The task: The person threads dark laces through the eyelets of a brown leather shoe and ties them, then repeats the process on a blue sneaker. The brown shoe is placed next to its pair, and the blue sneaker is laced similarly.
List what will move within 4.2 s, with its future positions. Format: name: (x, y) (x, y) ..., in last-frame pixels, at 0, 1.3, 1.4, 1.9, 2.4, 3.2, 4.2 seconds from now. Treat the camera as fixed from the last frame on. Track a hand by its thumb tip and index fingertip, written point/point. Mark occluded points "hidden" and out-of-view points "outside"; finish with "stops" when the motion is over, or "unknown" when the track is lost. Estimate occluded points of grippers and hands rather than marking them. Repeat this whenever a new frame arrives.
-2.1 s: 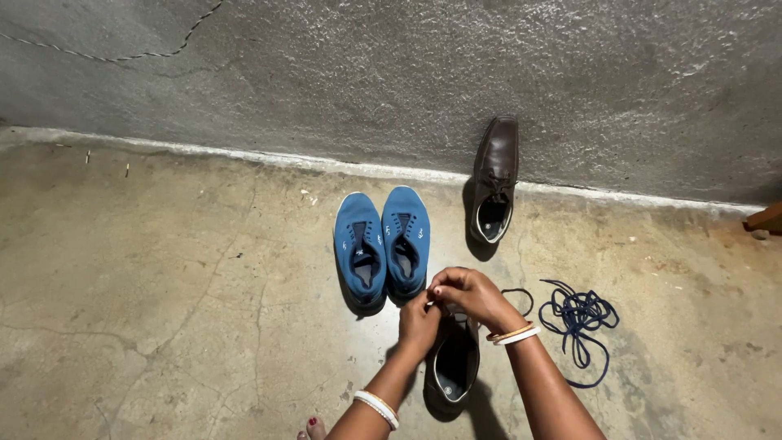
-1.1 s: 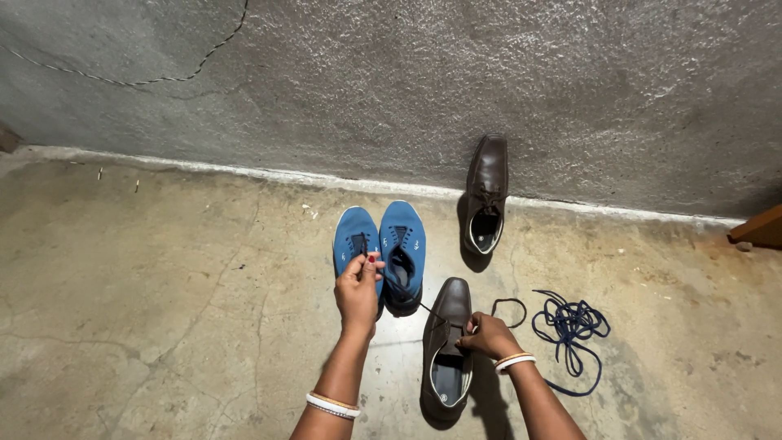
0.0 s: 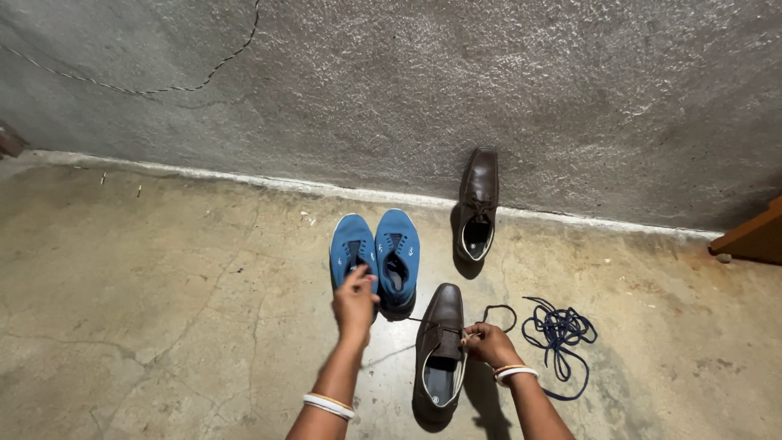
dark brown shoelace: (440, 326) (460, 332) (461, 333) (464, 333) (465, 334) (461, 328) (470, 333)
left hand: (367, 284)/(365, 271) (456, 331)/(455, 330) (456, 332)/(455, 330) (458, 331)/(456, 331) (461, 332)/(460, 331) (427, 361)/(419, 352) (417, 368)/(433, 346)
right hand: (463, 340)/(462, 336) (471, 345)/(465, 339) (471, 346)/(465, 339) (470, 345)/(465, 339) (468, 335)/(462, 341) (481, 322)/(481, 324) (561, 330)/(555, 334)

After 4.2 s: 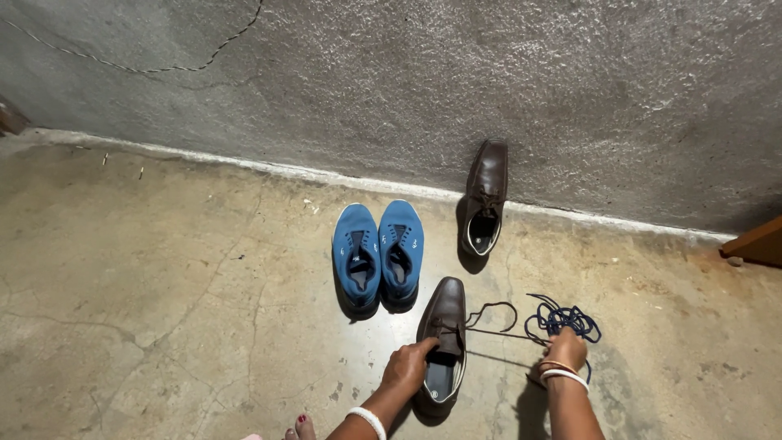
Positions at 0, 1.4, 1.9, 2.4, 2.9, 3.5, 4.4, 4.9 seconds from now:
dark brown shoelace: (474, 328) (466, 323) (469, 322) (468, 321) (464, 322) (451, 321) (444, 323) (443, 325)
left hand: (420, 360)/(437, 340) (422, 359)/(438, 342) (423, 360)/(437, 342) (426, 351)/(435, 343) (439, 341)/(434, 331) (429, 336)/(432, 328) stops
right hand: (567, 329)/(561, 332) (511, 287)/(509, 282) (572, 276)/(592, 268) (567, 267)/(568, 262) (475, 304)/(472, 302) (461, 318)/(460, 313) (450, 325)/(449, 330) (448, 323)/(449, 328)

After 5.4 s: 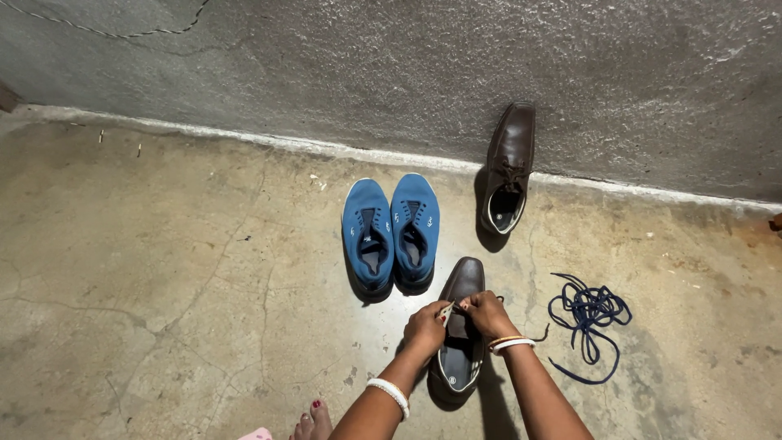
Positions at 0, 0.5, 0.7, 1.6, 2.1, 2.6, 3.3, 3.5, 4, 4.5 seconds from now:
dark brown shoelace: (458, 306) (458, 306) (458, 305) (457, 304) (459, 304) (459, 306) (446, 303) (443, 303) (450, 305) (477, 309)
left hand: (439, 319)/(448, 303) (441, 318)/(448, 304) (441, 317)/(447, 303) (445, 319)/(449, 301) (449, 308)/(452, 303) (426, 303)/(427, 302) (341, 291)/(343, 287) (326, 290)/(329, 287) (401, 280)/(398, 271) (469, 310)/(470, 303)
right hand: (462, 305)/(467, 313) (461, 304)/(472, 318) (461, 305)/(470, 317) (460, 304)/(459, 307) (462, 304)/(462, 306) (467, 326)/(479, 294) (479, 323)/(489, 306) (478, 323)/(488, 307) (478, 328)/(488, 313) (489, 326)/(487, 316)

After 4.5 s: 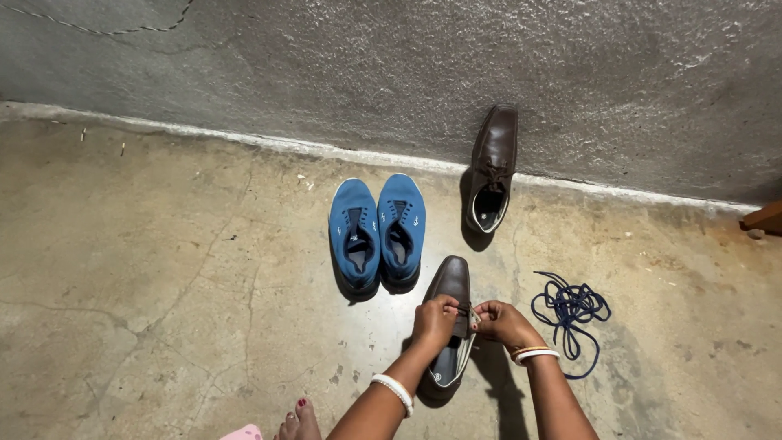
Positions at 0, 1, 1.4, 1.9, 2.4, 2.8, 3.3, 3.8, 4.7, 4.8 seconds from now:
left hand: (455, 310)/(456, 303) (466, 313)/(466, 307) (465, 316)/(466, 307) (441, 338)/(428, 304) (429, 337)/(419, 318) (426, 336)/(421, 318) (426, 337)/(421, 319) (425, 337)/(421, 320) (430, 337)/(424, 320) (442, 334)/(431, 318)
right hand: (474, 326)/(472, 316) (474, 330)/(470, 317) (476, 315)/(472, 320) (486, 303)/(486, 305) (533, 290)/(531, 296) (530, 312)/(532, 322) (473, 321)/(473, 309) (480, 312)/(482, 311) (556, 278)/(553, 277) (545, 270)/(539, 268)

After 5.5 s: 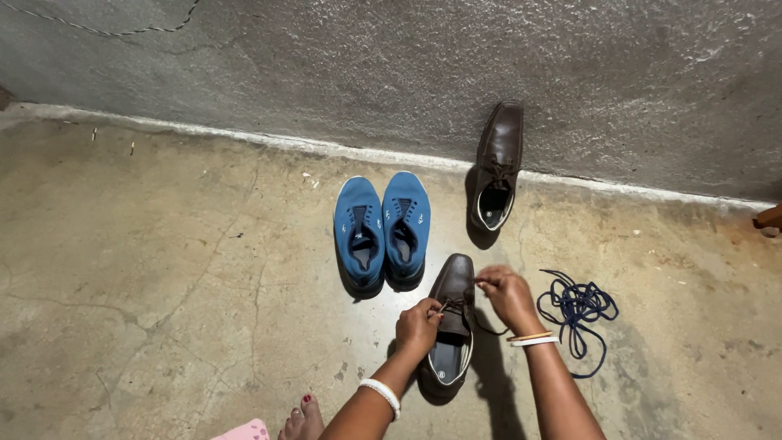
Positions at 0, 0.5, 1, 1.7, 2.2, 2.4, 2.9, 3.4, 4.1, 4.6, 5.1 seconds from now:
dark brown shoelace: (462, 302) (457, 304) (455, 305) (450, 306) (447, 307) (447, 306) (447, 305) (445, 308) (452, 307) (443, 304) (450, 305)
left hand: (441, 315)/(438, 306) (441, 316)/(440, 308) (439, 317)/(439, 307) (436, 314)/(439, 305) (436, 314)/(439, 305) (435, 315)/(438, 306) (436, 314)/(437, 305) (439, 315)/(438, 305) (414, 298)/(413, 297) (349, 288)/(352, 285) (407, 280)/(411, 277)
right hand: (480, 280)/(475, 272) (476, 308)/(462, 296) (467, 310)/(460, 300) (456, 310)/(456, 306) (451, 309)/(454, 311) (451, 307)/(454, 310) (451, 307)/(452, 309) (448, 309)/(450, 310) (457, 324)/(474, 303) (467, 324)/(480, 313) (473, 323)/(476, 314)

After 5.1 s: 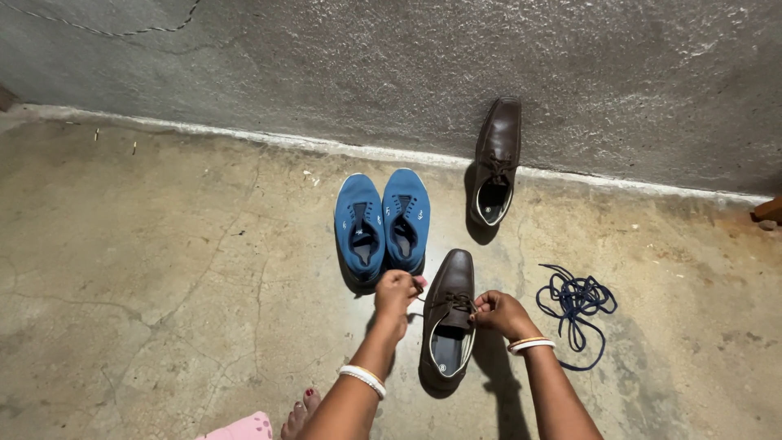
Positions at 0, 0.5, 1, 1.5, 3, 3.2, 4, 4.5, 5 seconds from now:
dark brown shoelace: (451, 301) (471, 305) (475, 307) (475, 310) (466, 304) (464, 304) (474, 307) (472, 303) (453, 302)
left hand: (409, 275)/(412, 273) (470, 313)/(470, 306) (474, 313)/(471, 311) (472, 308)/(471, 305) (441, 325)/(437, 311) (445, 321)/(440, 307) (448, 319)/(442, 307) (445, 314)/(444, 304) (438, 310)/(441, 305)
right hand: (474, 318)/(477, 310) (480, 320)/(477, 310) (479, 321)/(476, 310) (482, 316)/(476, 312) (479, 315)/(478, 304) (478, 312)/(480, 308) (562, 308)/(559, 305) (516, 276)/(507, 271) (463, 302)/(461, 296)

